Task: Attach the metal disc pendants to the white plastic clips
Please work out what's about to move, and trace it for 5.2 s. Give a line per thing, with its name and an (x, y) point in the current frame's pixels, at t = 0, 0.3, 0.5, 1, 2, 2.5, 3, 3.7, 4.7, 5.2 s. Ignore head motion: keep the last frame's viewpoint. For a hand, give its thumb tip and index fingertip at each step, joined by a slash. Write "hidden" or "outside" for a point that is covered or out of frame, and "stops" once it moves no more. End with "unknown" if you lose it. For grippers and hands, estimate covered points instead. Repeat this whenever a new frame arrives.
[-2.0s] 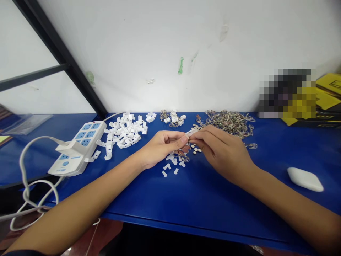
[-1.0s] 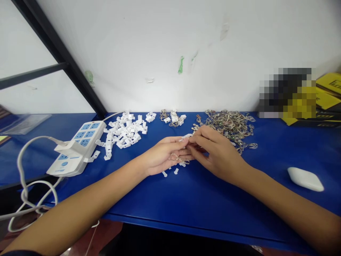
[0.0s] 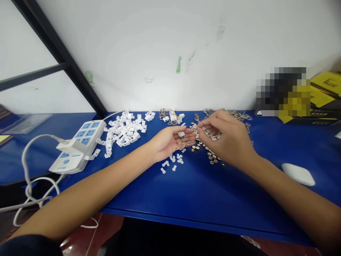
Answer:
white plastic clip: (182, 134) (197, 125) (197, 126) (182, 126) (186, 145) (186, 143) (186, 141) hidden hidden hidden
white plastic clip: hidden hidden hidden hidden hidden hidden hidden hidden (179, 119) (184, 114)
looped metal wire pendant: (181, 146) (197, 135) (197, 135) (186, 145) (187, 170) (188, 170) (188, 166) (224, 120) hidden hidden
left hand: (186, 126)/(194, 131) (203, 119)/(208, 122) (204, 119)/(208, 122) (190, 124)/(198, 136) (193, 153)/(193, 164) (192, 156)/(192, 166) (189, 155)/(187, 157) (149, 128)/(140, 131) (173, 139)/(177, 138) (163, 123)/(167, 126)
right hand: (202, 128)/(200, 130) (216, 115)/(214, 116) (216, 115)/(213, 117) (198, 130)/(198, 135) (189, 148)/(188, 153) (185, 152)/(187, 157) (187, 146)/(189, 153) (229, 118)/(232, 121) (177, 125)/(182, 123) (184, 119)/(186, 114)

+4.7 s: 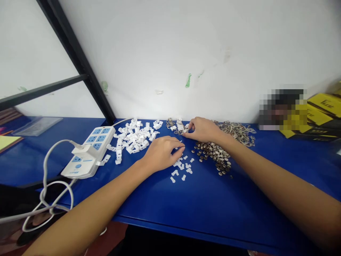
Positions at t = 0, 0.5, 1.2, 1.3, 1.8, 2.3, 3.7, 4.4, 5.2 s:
white plastic clip: (186, 128) (194, 124) (188, 143) (188, 144) (189, 147) (188, 146) (191, 144) stops
looped metal wire pendant: hidden (188, 132) (187, 157) (187, 158) (187, 161) (186, 158) (197, 156) (200, 157) (199, 164)
left hand: (183, 148)/(186, 147) (176, 132)/(177, 135) (191, 145)/(192, 147) (190, 144)/(191, 148) (192, 148)/(193, 151) (190, 146)/(193, 147) (196, 144)/(198, 152) (198, 147)/(199, 155) (195, 153)/(196, 160)
right hand: (185, 134)/(190, 132) (194, 129)/(195, 125) (193, 149)/(187, 142) (195, 149)/(188, 145) (194, 150)/(192, 151) (194, 160)/(190, 163) (199, 151)/(194, 146) (197, 151)/(199, 153) (198, 146)/(189, 146)

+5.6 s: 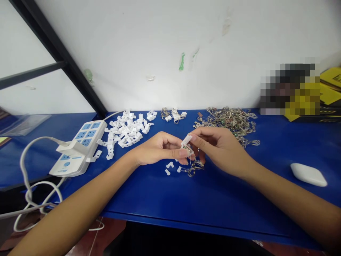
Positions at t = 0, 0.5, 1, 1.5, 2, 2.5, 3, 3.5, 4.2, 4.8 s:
white plastic clip: (186, 141) (184, 138) (185, 135) (188, 133) (182, 128) (184, 129) (185, 133) (182, 134) (171, 135) (172, 138)
looped metal wire pendant: (193, 166) (188, 149) (184, 151) (183, 150) (180, 147) (185, 147) (178, 151) (171, 155) (173, 151) (174, 143)
left hand: (190, 155)/(194, 156) (189, 148)/(193, 148) (188, 141)/(195, 145) (188, 139)/(197, 144) (186, 134)/(193, 137) (188, 138)/(194, 138) (189, 137)/(196, 136) (189, 134)/(195, 139) (179, 131)/(186, 136) (177, 127)/(185, 135)
right hand: (187, 140)/(185, 146) (196, 134)/(193, 139) (193, 138)/(191, 141) (194, 137)/(189, 141) (194, 139)/(179, 132) (191, 137)/(185, 135) (191, 141)/(186, 141) (189, 140)/(189, 143) (191, 138)/(190, 141) (193, 135)/(192, 138)

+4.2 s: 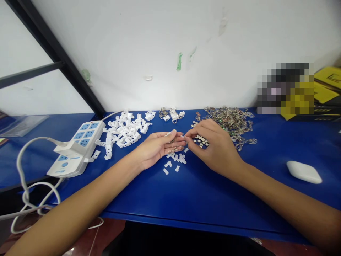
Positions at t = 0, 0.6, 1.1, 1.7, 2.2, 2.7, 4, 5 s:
white plastic clip: (169, 134) (170, 138) (199, 114) (187, 122) (176, 129) hidden hidden hidden
looped metal wire pendant: (172, 150) (172, 142) (198, 122) hidden hidden hidden hidden hidden
left hand: (177, 130)/(184, 135) (175, 127)/(183, 134) (205, 102)/(211, 110) (213, 105)/(216, 114) (180, 120)/(192, 129) (150, 124)/(144, 119) (178, 137)/(177, 142) (183, 139)/(183, 143)
right hand: (189, 137)/(188, 140) (191, 134)/(190, 137) (226, 102)/(223, 104) (223, 105)/(221, 107) (209, 117)/(207, 121) (203, 122)/(203, 125) (210, 145)/(211, 145) (185, 140)/(184, 142)

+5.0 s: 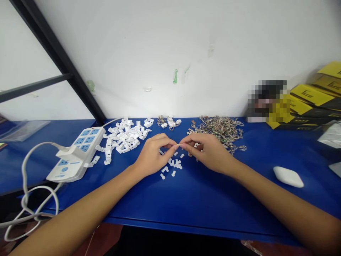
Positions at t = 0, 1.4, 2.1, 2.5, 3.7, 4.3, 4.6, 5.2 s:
white plastic clip: hidden (161, 122) (163, 118) (174, 142) (179, 149) (181, 145) (181, 147) (178, 139)
left hand: (179, 146)/(179, 149) (164, 124)/(162, 123) (168, 119)/(168, 117) (184, 148)/(183, 144) (192, 158)/(189, 152) (183, 139)/(185, 143) (184, 140)/(186, 144) (178, 135)/(179, 136)
right hand: (181, 146)/(180, 149) (189, 142)/(189, 146) (189, 141)/(189, 145) (187, 141)/(188, 145) (184, 143)/(184, 139) (188, 143)/(188, 140) (186, 146)/(185, 148) (183, 154)/(183, 158)

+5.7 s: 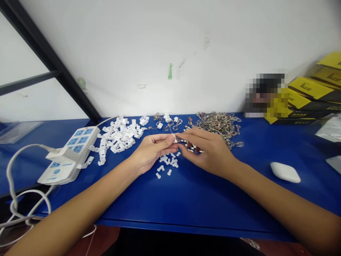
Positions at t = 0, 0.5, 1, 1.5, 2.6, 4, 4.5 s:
white plastic clip: (175, 139) (175, 140) hidden hidden (179, 142) (180, 143) (181, 145)
left hand: (177, 136)/(178, 137) (178, 144)/(179, 141) (179, 146)/(182, 145) (180, 146)/(181, 146) (177, 136)/(180, 139) (179, 137)/(181, 141) (178, 138)/(178, 143)
right hand: (183, 147)/(175, 138) (182, 144)/(176, 144) (183, 145)/(180, 147) (183, 145)/(180, 146) (181, 148)/(181, 146) (186, 138)/(183, 142) (184, 141)/(181, 143)

